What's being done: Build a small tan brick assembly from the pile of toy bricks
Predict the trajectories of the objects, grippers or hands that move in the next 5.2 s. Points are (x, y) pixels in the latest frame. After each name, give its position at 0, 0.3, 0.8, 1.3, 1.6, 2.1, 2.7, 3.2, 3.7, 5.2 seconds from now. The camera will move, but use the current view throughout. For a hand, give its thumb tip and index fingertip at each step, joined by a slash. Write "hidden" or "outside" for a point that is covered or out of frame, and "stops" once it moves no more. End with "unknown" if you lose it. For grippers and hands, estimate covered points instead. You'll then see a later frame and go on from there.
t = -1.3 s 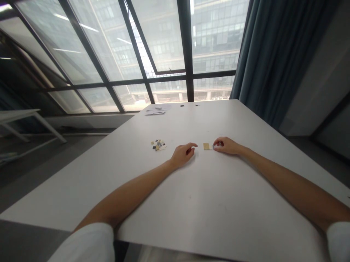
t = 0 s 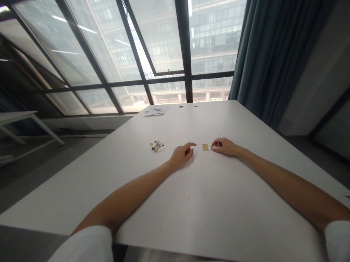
left hand: (192, 150)/(196, 146) (192, 151)/(195, 146) (192, 151)/(196, 146) (192, 151)/(196, 146) (191, 151)/(195, 147) (193, 152)/(197, 151) (195, 155)/(197, 155) stops
right hand: (214, 149)/(213, 147) (214, 149)/(213, 147) (214, 149)/(213, 147) (214, 149)/(213, 147) (215, 136)/(214, 141) (205, 143)/(204, 149) (199, 163)/(199, 165) stops

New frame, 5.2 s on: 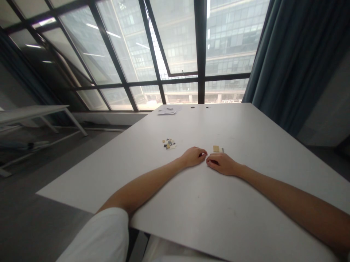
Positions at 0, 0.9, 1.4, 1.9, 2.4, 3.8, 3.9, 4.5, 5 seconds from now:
small cream-white brick: hidden hidden hidden hidden hidden (174, 132) (181, 134) (208, 151) (209, 152)
left hand: (205, 156)/(207, 157) (176, 135)/(175, 133) (165, 141)/(166, 139) (165, 144)/(166, 140) (166, 144)/(166, 141) (173, 135)/(173, 132) (179, 136)/(180, 132) (205, 154)/(209, 149) (207, 155)/(210, 150)
right hand: (209, 164)/(209, 165) (209, 164)/(208, 166) (209, 164)/(208, 166) (209, 163)/(208, 165) (209, 163)/(208, 165) (209, 164)/(208, 166) (209, 163)/(208, 165) (209, 157)/(211, 150) (210, 155)/(211, 152)

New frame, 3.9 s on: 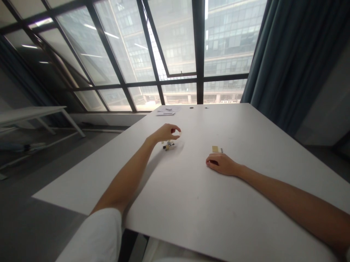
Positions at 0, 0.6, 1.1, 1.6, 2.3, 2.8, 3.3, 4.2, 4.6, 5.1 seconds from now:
small cream-white brick: (180, 134) (207, 151) (208, 152) (209, 153) (209, 152) (210, 153) (226, 141) (225, 144) stops
left hand: (178, 136)/(179, 133) (205, 154)/(208, 149) (206, 156)/(209, 150) (206, 157)/(208, 150) (206, 157)/(207, 150) (206, 158)/(208, 150) (202, 153)/(206, 150) (201, 154)/(205, 154) stops
right hand: (208, 163)/(207, 165) (208, 157)/(210, 150) (209, 155)/(210, 152) (211, 156)/(211, 152) (210, 157)/(210, 151) (212, 157)/(211, 152) (227, 143)/(227, 139) (226, 147)/(227, 142) stops

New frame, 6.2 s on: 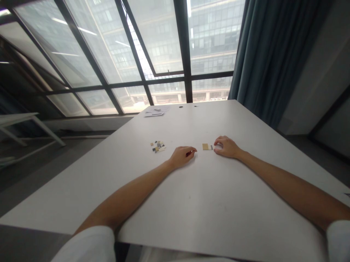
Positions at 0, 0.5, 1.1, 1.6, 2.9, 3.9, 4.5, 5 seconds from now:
left hand: (192, 153)/(196, 153) (192, 153)/(196, 153) (192, 153)/(196, 153) (193, 153)/(196, 153) (194, 154)/(197, 154) (194, 154)/(197, 154) (187, 142)/(190, 142) (160, 136)/(159, 135)
right hand: (216, 149)/(215, 147) (215, 148)/(214, 146) (216, 148)/(215, 146) (222, 140)/(218, 141) (204, 162)/(207, 166) stops

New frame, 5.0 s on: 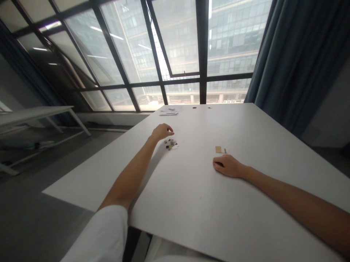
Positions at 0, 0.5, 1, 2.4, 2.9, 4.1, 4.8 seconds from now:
flat gray brick: hidden (171, 142) (170, 142) (169, 134) (183, 132) (209, 156) (212, 157)
left hand: (173, 134)/(172, 132) (171, 144)/(169, 142) (169, 143)/(169, 142) (168, 136)/(168, 133) (182, 136)/(182, 130) (207, 159)/(210, 153) (209, 162)/(212, 154)
right hand: (215, 164)/(219, 169) (215, 164)/(218, 169) (215, 164)/(219, 169) (215, 164)/(219, 169) (215, 164)/(218, 169) (211, 161)/(211, 153) (214, 161)/(214, 155)

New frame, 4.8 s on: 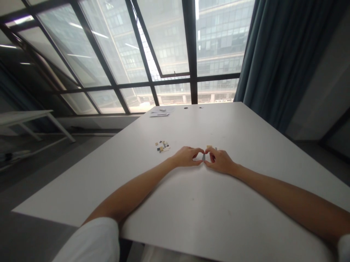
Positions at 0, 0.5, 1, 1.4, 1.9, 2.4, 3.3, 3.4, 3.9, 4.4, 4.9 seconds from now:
flat gray brick: (204, 157) (204, 158) (204, 157) (204, 157) (204, 158) (204, 158) (222, 134) (226, 130) (229, 132) (222, 149) (221, 149)
left hand: (202, 162)/(204, 154) (201, 162)/(203, 154) (201, 162)/(203, 154) (200, 162)/(202, 154) (200, 162)/(202, 154) (200, 162)/(203, 154) (198, 155)/(201, 150) stops
right hand: (206, 161)/(206, 155) (206, 162)/(206, 155) (206, 161)/(205, 155) (206, 162)/(205, 155) (206, 162)/(205, 156) (206, 162)/(205, 155) (222, 137)/(225, 133) (225, 133)/(228, 129) (230, 135)/(231, 131) (223, 152)/(223, 149) (223, 152)/(222, 149)

